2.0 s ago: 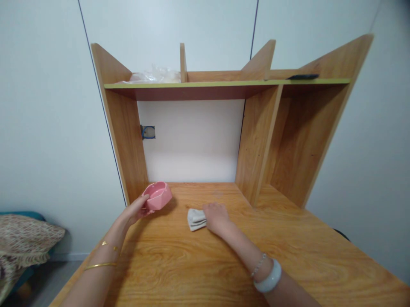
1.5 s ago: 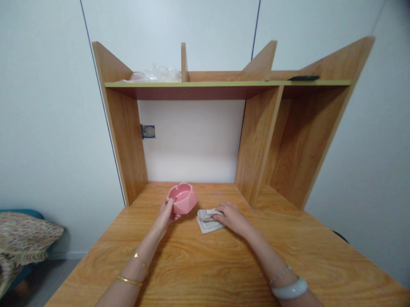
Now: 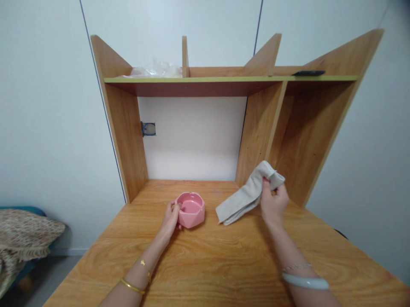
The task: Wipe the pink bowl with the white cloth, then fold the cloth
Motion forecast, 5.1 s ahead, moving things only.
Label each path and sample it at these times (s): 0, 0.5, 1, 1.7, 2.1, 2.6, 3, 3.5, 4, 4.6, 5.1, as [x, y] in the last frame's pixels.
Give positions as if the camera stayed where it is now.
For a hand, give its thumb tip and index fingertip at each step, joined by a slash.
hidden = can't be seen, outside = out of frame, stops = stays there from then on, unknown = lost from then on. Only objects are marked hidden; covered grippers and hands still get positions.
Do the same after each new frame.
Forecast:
pink faceted bowl: [191, 210] [194, 213] [190, 210] [203, 216] [203, 215] [202, 201] [202, 203] [200, 201] [202, 205] [200, 213] [205, 200]
white cloth: [249, 195] [221, 197] [218, 206] [224, 207] [220, 207] [213, 213] [213, 218] [213, 217] [216, 208] [217, 213] [213, 216]
left hand: [182, 202]/[181, 205] [185, 205]/[183, 205] [188, 210]/[182, 200] [200, 222]/[198, 198] [203, 222]/[196, 195] [207, 220]/[194, 200] [205, 219]/[193, 197] [204, 216]/[192, 199] [207, 221]/[196, 199] [201, 224]/[191, 196] [206, 220]/[190, 195]
right hand: [265, 182]/[263, 182] [221, 201]/[214, 197] [205, 212]/[200, 211] [213, 209]/[218, 188] [211, 210]/[215, 188] [205, 206]/[209, 193] [205, 209]/[213, 194] [205, 206]/[220, 190] [211, 206]/[223, 186] [206, 211]/[210, 192] [210, 204]/[211, 196]

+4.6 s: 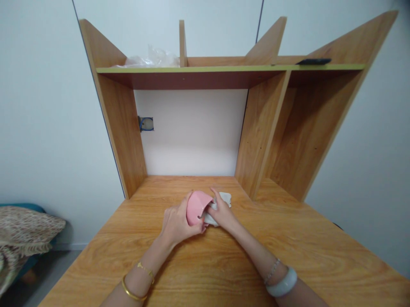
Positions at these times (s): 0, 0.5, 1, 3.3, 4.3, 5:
pink faceted bowl: [199, 208] [204, 195] [200, 201] [201, 199] [197, 207] [201, 197]
white cloth: [216, 208] [212, 211] [212, 216] [212, 215] [209, 214] [211, 219]
right hand: [205, 206]/[209, 187] [208, 199]/[210, 191] [206, 203]/[213, 188] [206, 201]/[219, 184] [208, 204]/[212, 184] [203, 203]/[214, 188]

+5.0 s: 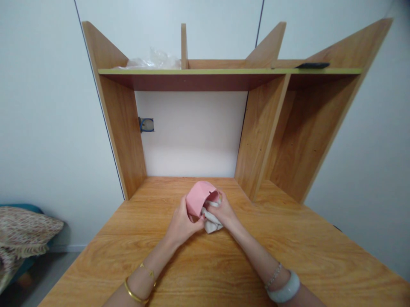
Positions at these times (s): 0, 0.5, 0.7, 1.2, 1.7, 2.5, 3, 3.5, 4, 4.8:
pink faceted bowl: [202, 198] [200, 205] [200, 210] [205, 195] [202, 205] [200, 205] [202, 200] [196, 203] [181, 191] [200, 198]
white cloth: [212, 220] [211, 216] [211, 215] [213, 212] [214, 217] [213, 218] [212, 219] [212, 203] [218, 207] [201, 221]
left hand: [204, 216]/[195, 197] [203, 220]/[189, 190] [205, 226]/[191, 192] [204, 215]/[187, 188] [204, 219]/[192, 191] [199, 212]/[186, 187] [204, 216]/[189, 189] [195, 206]/[187, 195] [171, 192]/[175, 198] [201, 209]/[187, 191]
right hand: [204, 204]/[214, 189] [210, 204]/[216, 185] [210, 207]/[212, 186] [213, 200]/[217, 186] [208, 204]/[218, 186] unknown

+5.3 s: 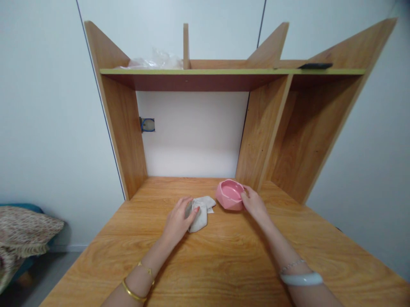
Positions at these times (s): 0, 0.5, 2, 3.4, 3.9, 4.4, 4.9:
pink faceted bowl: [231, 195] [237, 200] stops
white cloth: [201, 211] [202, 211] [177, 204] [198, 220] [195, 219] stops
left hand: [197, 209]/[195, 200] [199, 215]/[194, 205] [157, 191]/[152, 194] [163, 227]/[169, 217] [161, 205]/[164, 204] [162, 201]/[165, 199] [162, 200]/[164, 199]
right hand: [243, 193]/[239, 187] [248, 197]/[246, 195] [206, 220]/[202, 213] [222, 222]/[220, 220] [223, 225]/[222, 223] [225, 222]/[223, 224] [226, 221]/[224, 223]

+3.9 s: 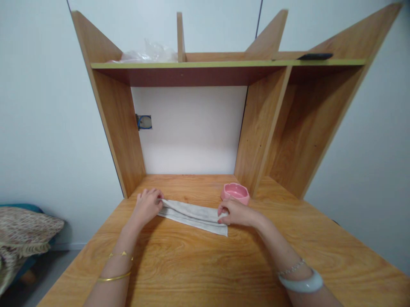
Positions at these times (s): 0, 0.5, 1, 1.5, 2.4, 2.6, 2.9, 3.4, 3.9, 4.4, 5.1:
white cloth: [193, 216] [193, 215] [192, 215] [193, 217] [194, 216] [198, 215] [220, 222] [215, 223] [202, 224] [204, 222] [242, 218]
left hand: [159, 202]/[162, 201] [160, 198]/[163, 197] [160, 198]/[162, 197] [156, 206]/[162, 205] [178, 218]/[189, 220] [184, 223]/[196, 223] [206, 242]/[224, 234] [178, 215]/[182, 218] [180, 211]/[181, 218] stops
right hand: [222, 221]/[220, 219] [223, 218]/[221, 220] [224, 217]/[222, 219] [217, 228]/[219, 226] [226, 213]/[226, 212] [225, 207]/[226, 207] [235, 198]/[238, 200] [221, 191]/[229, 198] [188, 210]/[191, 218] [217, 214]/[228, 222] [258, 215]/[264, 220]

